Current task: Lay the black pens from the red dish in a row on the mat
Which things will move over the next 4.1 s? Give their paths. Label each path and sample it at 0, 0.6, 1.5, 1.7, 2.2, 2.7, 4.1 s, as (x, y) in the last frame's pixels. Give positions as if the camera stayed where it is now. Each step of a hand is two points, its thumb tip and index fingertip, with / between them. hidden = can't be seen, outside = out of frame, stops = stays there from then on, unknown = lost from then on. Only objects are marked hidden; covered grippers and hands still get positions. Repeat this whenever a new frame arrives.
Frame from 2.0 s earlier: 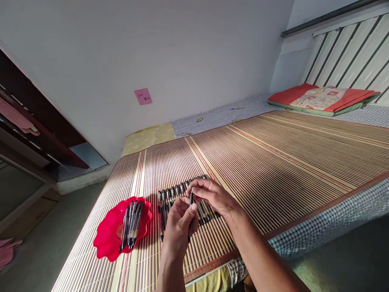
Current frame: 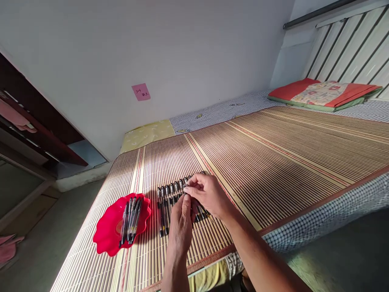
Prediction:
black pen: (190, 203) (221, 193) (219, 197) stops
left hand: (192, 194)/(196, 211) (184, 194)/(188, 193) (193, 199)/(195, 196) (211, 209)/(211, 197) (219, 215)/(222, 204) stops
right hand: (180, 189)/(186, 189) (211, 180)/(212, 182) (215, 189)/(212, 186) (216, 187)/(210, 185) (215, 186)/(210, 186) (214, 186)/(209, 185) (214, 185)/(206, 181)

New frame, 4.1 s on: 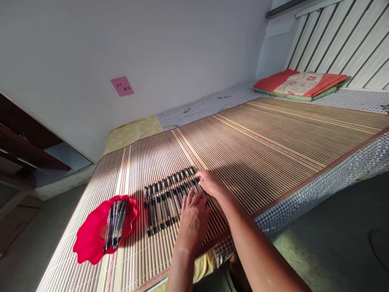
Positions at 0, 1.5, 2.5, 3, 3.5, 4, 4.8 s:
left hand: (205, 208)/(211, 196) (200, 208)/(200, 196) (200, 208)/(207, 201) (200, 207)/(206, 199) stops
right hand: (202, 180)/(194, 176) (201, 185)/(194, 188) (201, 183)/(194, 186) (203, 185)/(198, 184) (203, 184)/(199, 184) stops

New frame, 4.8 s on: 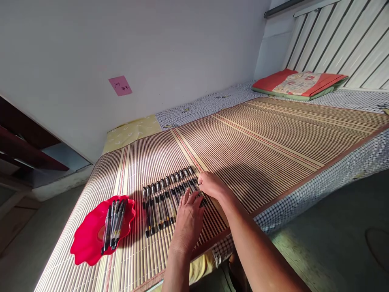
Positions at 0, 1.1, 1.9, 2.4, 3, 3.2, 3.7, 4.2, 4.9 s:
black pen: (107, 227) (107, 227) (107, 227) (105, 222) (183, 193) (177, 193) (176, 205) (167, 202) (160, 202)
clear and black pen cap: hidden hidden hidden (107, 214) (185, 178) (180, 178) (191, 170) (174, 185) (195, 167)
left hand: (200, 207)/(205, 196) (142, 206)/(140, 238) (109, 228)/(110, 233) (105, 226)/(99, 234) (184, 190)/(186, 195) (182, 191)/(181, 195) (181, 192)/(180, 196) (180, 191)/(176, 195) (165, 190)/(170, 190)
right hand: (203, 185)/(199, 186) (216, 148)/(215, 155) (215, 148)/(213, 159) (216, 146)/(214, 159) (178, 173)/(180, 176) (174, 180)/(179, 185) (190, 170)/(190, 168) (176, 185)/(174, 184) (195, 167)/(194, 168)

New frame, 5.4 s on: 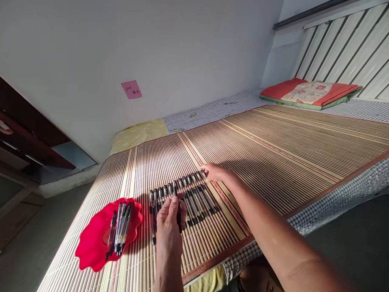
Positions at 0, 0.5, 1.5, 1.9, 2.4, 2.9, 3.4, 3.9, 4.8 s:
black pen: (177, 207) (179, 206) (175, 207) (180, 204) (180, 205) (189, 215) (191, 218) (194, 213) (177, 206)
left hand: (179, 196)/(183, 195) (179, 195)/(184, 197) (181, 198)/(180, 200) (187, 198)/(187, 201) (185, 199)/(186, 202) (190, 198)/(192, 210) (193, 201)/(198, 210) (196, 198)/(201, 209) (190, 201)/(189, 207)
right hand: (208, 182)/(200, 169) (208, 182)/(198, 172) (176, 185)/(177, 189) (181, 184)/(182, 189) (179, 185)/(180, 190) (186, 184)/(183, 190) (188, 186)/(186, 191) (191, 182)/(190, 186) (193, 175)/(190, 178)

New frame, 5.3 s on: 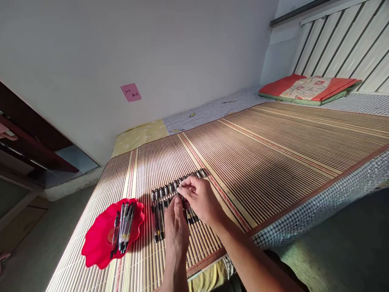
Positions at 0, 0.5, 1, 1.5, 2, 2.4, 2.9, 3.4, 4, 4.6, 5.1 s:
black pen: (184, 208) (223, 191) (219, 196) stops
left hand: (184, 193)/(188, 208) (177, 195)/(182, 194) (181, 195)/(185, 195) (181, 196)/(185, 195) (184, 196)/(187, 196) (185, 196)/(188, 196) (185, 196)/(188, 196) stops
right hand: (174, 188)/(179, 191) (211, 179)/(213, 182) (208, 181)/(209, 183) (216, 189)/(215, 189) (213, 186)/(212, 189) (214, 190)/(215, 194) (213, 190)/(214, 193) (213, 190)/(214, 193) (218, 189)/(216, 192) (220, 190)/(215, 192) (219, 187)/(216, 191)

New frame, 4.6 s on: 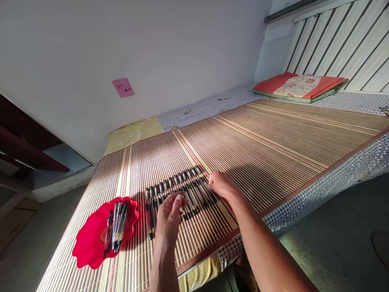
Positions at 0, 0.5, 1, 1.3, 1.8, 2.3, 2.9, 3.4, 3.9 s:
black pen: (109, 232) (109, 232) (109, 232) (109, 232) (114, 222) (120, 212) (189, 204) (166, 204) (164, 205)
clear and black pen cap: hidden hidden hidden hidden hidden (120, 198) (190, 174) (209, 159) hidden
left hand: (182, 193)/(185, 194) (181, 194)/(185, 195) (188, 196)/(187, 214) (196, 204)/(190, 220) unknown
right hand: (214, 186)/(210, 188) (213, 183)/(211, 188) (213, 159)/(215, 167) (210, 162)/(213, 169) (207, 163)/(211, 170) (202, 163)/(203, 169) (191, 171)/(192, 178) (208, 162)/(212, 165) unknown

